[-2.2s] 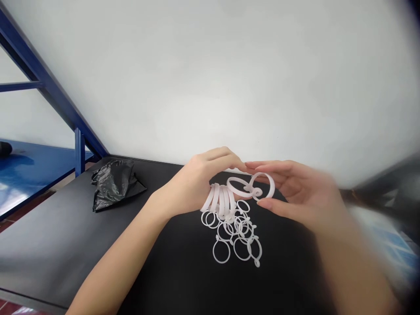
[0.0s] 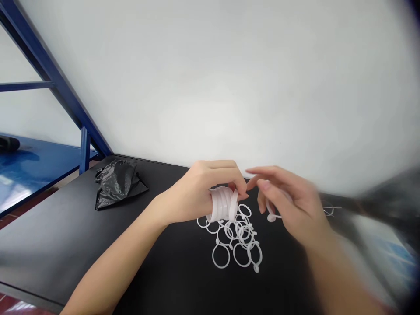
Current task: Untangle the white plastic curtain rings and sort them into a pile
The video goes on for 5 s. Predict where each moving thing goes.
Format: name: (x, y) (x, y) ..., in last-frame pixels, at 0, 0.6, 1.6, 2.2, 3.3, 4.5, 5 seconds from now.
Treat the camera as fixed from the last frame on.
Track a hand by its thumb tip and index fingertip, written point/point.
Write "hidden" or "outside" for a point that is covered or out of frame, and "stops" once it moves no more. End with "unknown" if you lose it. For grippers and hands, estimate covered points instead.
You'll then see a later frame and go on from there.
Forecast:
bunch of white curtain rings: (223, 204) (237, 210) (235, 201) (229, 184) (240, 189) stops
left hand: (240, 196)/(245, 202) (251, 201)/(255, 204) (246, 194)/(261, 175) (254, 178)/(257, 181) (237, 191)/(247, 182) (233, 194)/(238, 190) (230, 189)/(234, 191)
right hand: (256, 184)/(245, 176) (244, 208)/(240, 156) (228, 219)/(228, 201) (222, 202)/(234, 168) (235, 204)/(233, 193) (220, 208)/(226, 209) (219, 211)/(226, 211)

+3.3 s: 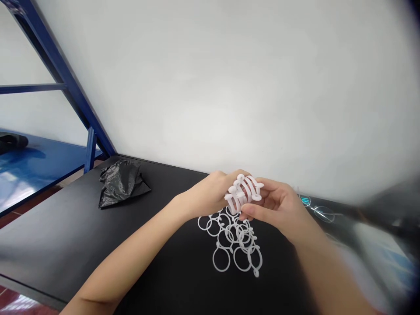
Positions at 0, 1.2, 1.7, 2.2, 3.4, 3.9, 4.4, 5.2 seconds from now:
bunch of white curtain rings: (242, 192) (241, 194) (242, 194) (243, 202) (241, 199) (231, 194) (239, 194) (238, 189)
left hand: (239, 195)/(249, 186) (235, 197)/(240, 194) (232, 193)/(236, 194) (242, 196)/(252, 190) (242, 188)/(235, 192) (233, 191)/(225, 196) (234, 191)/(237, 189) (228, 190)/(230, 193)
right hand: (238, 207)/(236, 196) (222, 211)/(228, 211) (222, 213)/(228, 213) (227, 216)/(225, 218) (242, 204)/(248, 217) (240, 204)/(246, 223) (233, 203)/(238, 216) (227, 206)/(229, 205)

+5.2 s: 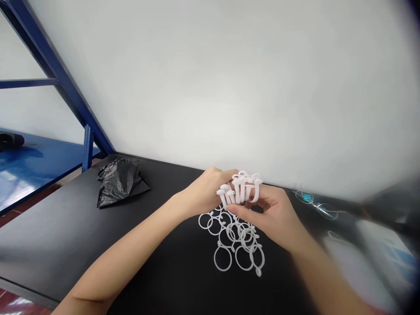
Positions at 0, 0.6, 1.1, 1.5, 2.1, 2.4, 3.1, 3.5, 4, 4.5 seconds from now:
bunch of white curtain rings: (240, 188) (244, 185) (246, 180) (249, 182) (252, 186) (247, 194) (222, 204) (189, 193) stops
left hand: (230, 189)/(232, 192) (223, 188)/(221, 194) (234, 184)/(240, 188) (231, 183)/(223, 198) (237, 186)/(244, 181) (243, 195)/(250, 183) (225, 215)/(223, 194) (198, 199)/(199, 190) (184, 195)/(191, 179) (206, 213)/(214, 208)
right hand: (229, 206)/(230, 205) (237, 198)/(244, 213) (234, 193)/(230, 200) (227, 196)/(228, 196) (233, 208)/(237, 210) (244, 216)/(246, 228) (212, 232)/(216, 237) (230, 182)/(227, 184) (235, 194)/(236, 194) (216, 209)/(215, 204)

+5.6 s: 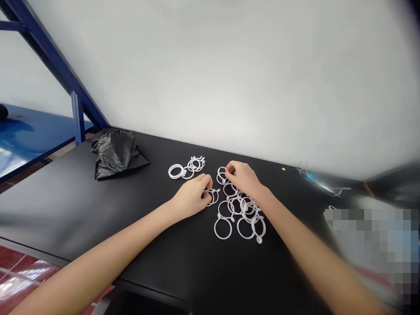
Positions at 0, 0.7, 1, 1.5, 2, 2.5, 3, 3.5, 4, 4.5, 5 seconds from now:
bunch of white curtain rings: (211, 197) (215, 212) (216, 211) (203, 203) (207, 219) (198, 213) (201, 212) (202, 207) (202, 208) (201, 203) (189, 181)
left hand: (205, 194)/(210, 190) (223, 208)/(225, 206) (212, 204)/(223, 203) (204, 198)/(212, 201) (205, 207)/(214, 212) (217, 195)/(219, 191) (222, 203)/(217, 180) (219, 195)/(211, 194) (221, 197)/(219, 168) (212, 193)/(219, 178) (204, 170)/(215, 164)
right hand: (228, 172)/(227, 174) (228, 172)/(228, 173) (226, 176)/(225, 179) (230, 185)/(227, 187) (232, 180)/(230, 177) (236, 187)/(229, 192) (223, 201)/(212, 210) (223, 198)/(222, 198) (208, 223)/(200, 190) (186, 214)/(198, 207) (208, 197)/(207, 172)

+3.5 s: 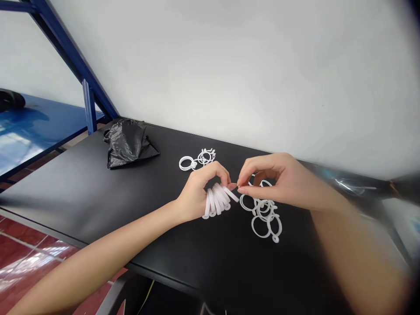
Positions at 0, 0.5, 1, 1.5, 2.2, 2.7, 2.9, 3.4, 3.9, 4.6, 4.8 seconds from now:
bunch of white curtain rings: (219, 200) (219, 202) (218, 196) (204, 173) (210, 186) (217, 189) (213, 186) (219, 188) (220, 190) (215, 184) (213, 183)
left hand: (235, 189)/(227, 188) (237, 191)/(236, 160) (228, 186)/(237, 171) (220, 162)/(230, 156) (234, 188)/(235, 185) (239, 194)/(236, 187) (236, 181)/(232, 183) (233, 189)/(237, 174) (230, 191)/(239, 171) (230, 187)/(235, 167) (229, 187)/(233, 169)
right hand: (241, 192)/(240, 192) (224, 217)/(215, 183) (201, 206)/(212, 201) (224, 190)/(222, 164) (203, 205)/(207, 166) (221, 199)/(214, 166) (224, 186)/(229, 169) (214, 188)/(220, 196) (220, 178)/(221, 199) (211, 208)/(211, 194) (205, 207)/(206, 195)

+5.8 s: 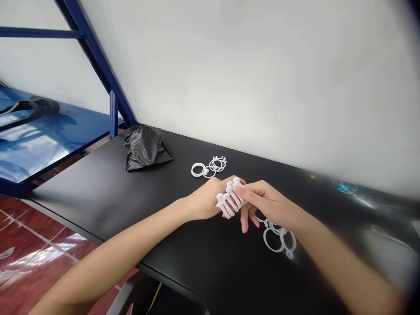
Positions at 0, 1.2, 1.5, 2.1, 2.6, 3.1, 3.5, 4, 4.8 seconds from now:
bunch of white curtain rings: (231, 198) (229, 196) (227, 191) (231, 193) (229, 192) (227, 191) (241, 176) (243, 177) (245, 184)
left hand: (234, 200)/(244, 192) (235, 200)/(232, 197) (235, 198)/(230, 195) (231, 198)/(228, 193) (229, 199)/(217, 204) (227, 196)/(224, 198) (226, 181)/(224, 189) (227, 184)/(225, 195) (226, 183)/(219, 193)
right hand: (233, 187)/(232, 213) (229, 197)/(228, 212) (230, 198)/(223, 211) (226, 204)/(225, 211) (228, 201)/(228, 216) (217, 209)/(219, 208) (230, 191)/(228, 188) (232, 192)/(238, 206) (229, 194)/(228, 202)

